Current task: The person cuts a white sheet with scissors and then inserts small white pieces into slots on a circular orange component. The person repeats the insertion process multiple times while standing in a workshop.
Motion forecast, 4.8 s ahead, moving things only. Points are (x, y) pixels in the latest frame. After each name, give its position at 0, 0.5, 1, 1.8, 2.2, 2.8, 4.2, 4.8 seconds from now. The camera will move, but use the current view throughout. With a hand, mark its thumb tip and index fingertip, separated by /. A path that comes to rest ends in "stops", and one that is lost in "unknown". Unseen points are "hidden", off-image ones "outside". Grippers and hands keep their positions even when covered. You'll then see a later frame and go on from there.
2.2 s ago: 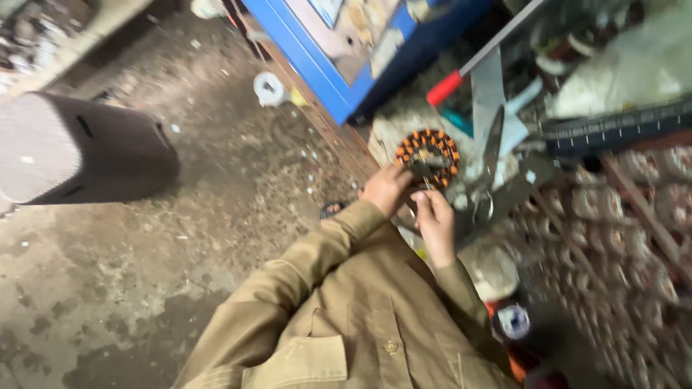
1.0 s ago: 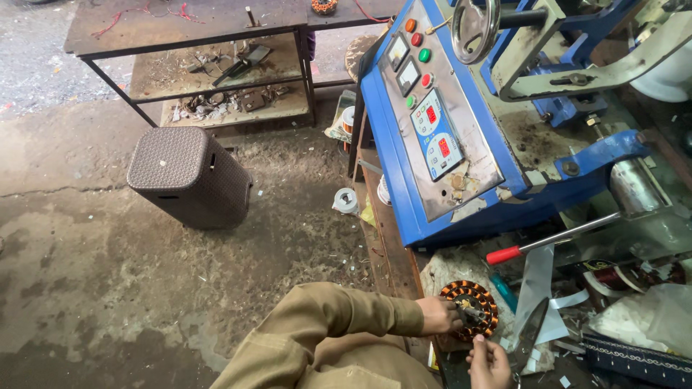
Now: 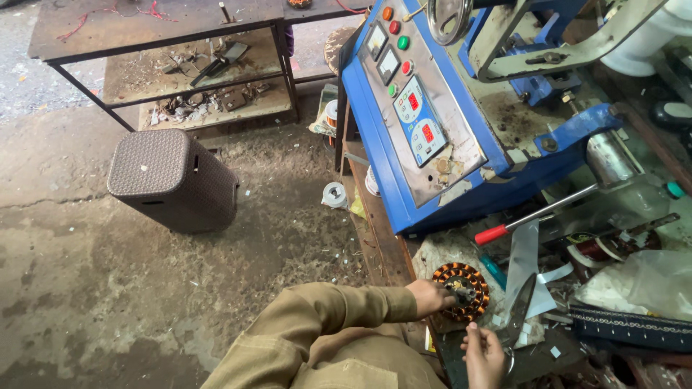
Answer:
round stator with orange copper coils: (460, 291) (460, 289) (461, 282) (462, 278) (454, 279) (453, 278) (437, 292) (437, 280)
left hand: (439, 307)/(450, 302) (418, 297)/(414, 279) (428, 300)/(422, 278) (437, 301)/(439, 290) (436, 301)/(438, 290) (435, 300)/(436, 292) (429, 307)/(416, 298) (414, 325)/(413, 321)
right hand: (471, 326)/(468, 332) (471, 324)/(478, 322) (456, 298)/(459, 292) (456, 288)/(459, 293) (473, 281)/(475, 288) (465, 282)/(468, 277) (429, 307)/(433, 298) (435, 323)/(434, 324)

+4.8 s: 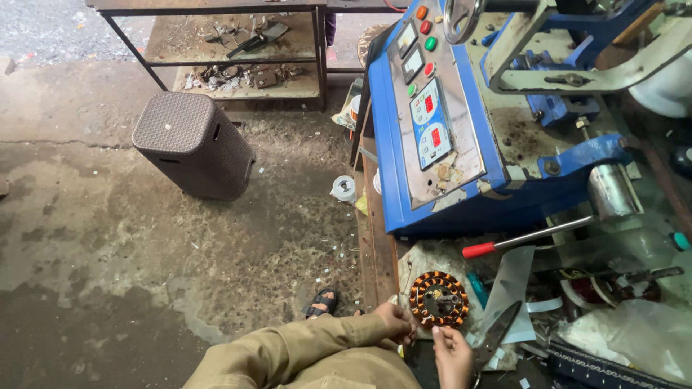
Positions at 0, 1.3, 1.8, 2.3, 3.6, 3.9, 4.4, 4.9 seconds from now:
large metal scissors: (486, 348) (486, 334) (505, 386) outside (492, 320) stops
small white insulation piece: hidden hidden (482, 323) (497, 345) (472, 277) (445, 247) (424, 222) (428, 222)
left hand: (413, 327)/(413, 324) (497, 322)/(519, 324) (467, 337)/(474, 334) (494, 339)/(499, 337) (461, 273)/(468, 266) (437, 245)/(445, 238) (416, 221)/(418, 220) (418, 220)/(420, 216)
right hand: (435, 329)/(433, 331) (445, 335)/(469, 341) outside outside (472, 281)/(487, 274) (443, 253)/(450, 243) (425, 230)/(426, 227) (431, 227)/(428, 228)

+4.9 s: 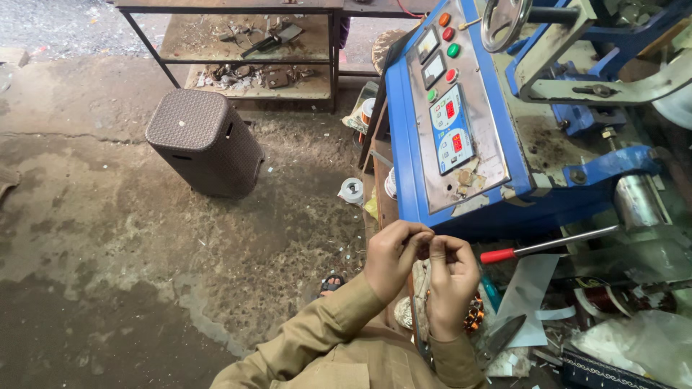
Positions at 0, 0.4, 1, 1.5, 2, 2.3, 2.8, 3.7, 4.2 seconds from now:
small white insulation piece: (434, 237) (434, 237) (434, 236) (443, 247) (434, 253) (431, 261) (426, 259) (422, 263) (418, 265)
left hand: (424, 235)/(425, 231) (427, 236)/(425, 233) (430, 240)/(423, 235) (435, 247)/(433, 241) (423, 261)/(426, 252) (421, 272)/(423, 265) (416, 261)/(422, 253) (413, 266)/(416, 258) (410, 265)/(416, 257)
right hand: (436, 241)/(433, 242) (437, 241)/(436, 243) (441, 238)/(433, 240) (447, 240)/(443, 248) (442, 255)/(434, 264) (440, 264)/(432, 267) (430, 264)/(428, 261) (424, 268)/(423, 264) (420, 271)/(419, 269)

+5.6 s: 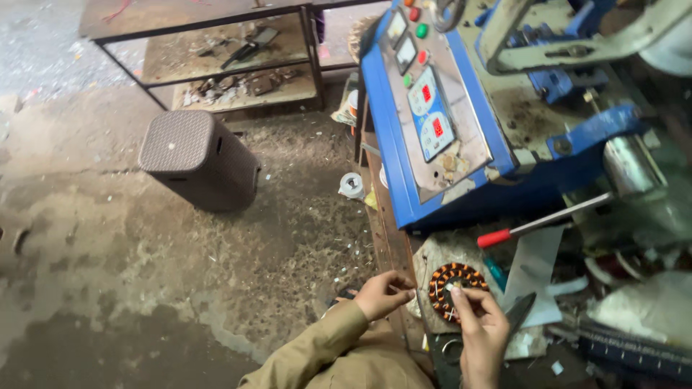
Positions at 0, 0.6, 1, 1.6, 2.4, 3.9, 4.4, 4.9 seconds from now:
round stator with orange copper coils: (457, 292) (457, 292) (457, 292) (457, 292) (447, 278) (456, 293) stops
small white insulation piece: (451, 287) (465, 325) (455, 330) (462, 334) hidden hidden hidden hidden
left hand: (412, 295)/(409, 286) (433, 310)/(433, 303) (436, 308)/(434, 309) (432, 330)/(434, 326) (444, 309)/(449, 304) (433, 317)/(428, 315) (436, 318)/(430, 315) (428, 327)/(431, 313)
right hand: (457, 292)/(457, 289) (464, 327)/(468, 330) (456, 330)/(457, 334) (462, 336)/(459, 340) (465, 337)/(455, 324) (443, 325)/(439, 316) stops

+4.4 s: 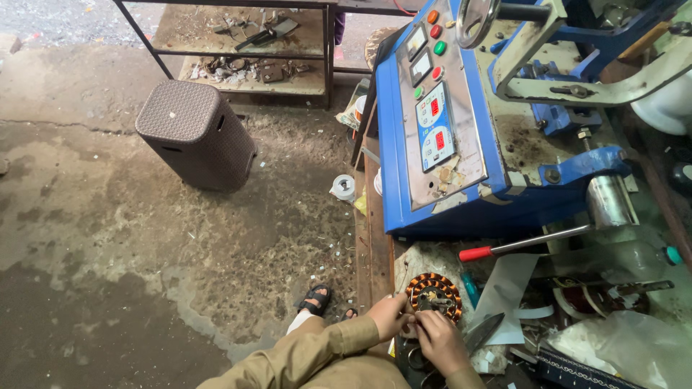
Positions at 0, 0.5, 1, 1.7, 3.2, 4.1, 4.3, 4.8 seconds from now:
right hand: (417, 326)/(417, 315) (420, 327)/(418, 315) (421, 327)/(415, 314) (416, 324)/(416, 316) (416, 326)/(415, 318) (404, 363)/(399, 352) (402, 366)/(396, 354) (431, 316)/(436, 311)

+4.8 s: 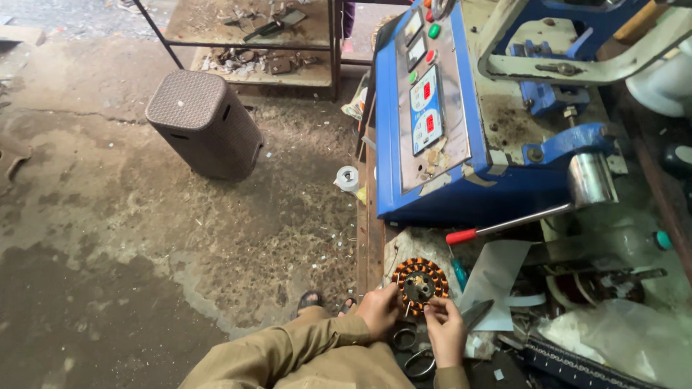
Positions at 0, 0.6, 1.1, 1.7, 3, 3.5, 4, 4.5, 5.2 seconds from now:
round stator with orange copper coils: (419, 286) (421, 281) (422, 284) (424, 287) (422, 280) (419, 274) (418, 274) (421, 264) (416, 264)
left hand: (395, 306)/(397, 298) (403, 299)/(400, 294) (404, 299)/(401, 290) (400, 305)/(400, 292) (399, 293)/(387, 282) (399, 291)/(385, 278) (399, 292)/(383, 267) (396, 282)/(386, 256) (397, 274)/(389, 251)
right hand: (425, 304)/(431, 299) (407, 310)/(412, 302) (405, 305)/(407, 299) (405, 307)/(409, 307) (420, 306)/(420, 300) (433, 312)/(439, 306) (430, 310)/(435, 305) (405, 284)/(409, 277) (397, 276)/(395, 268)

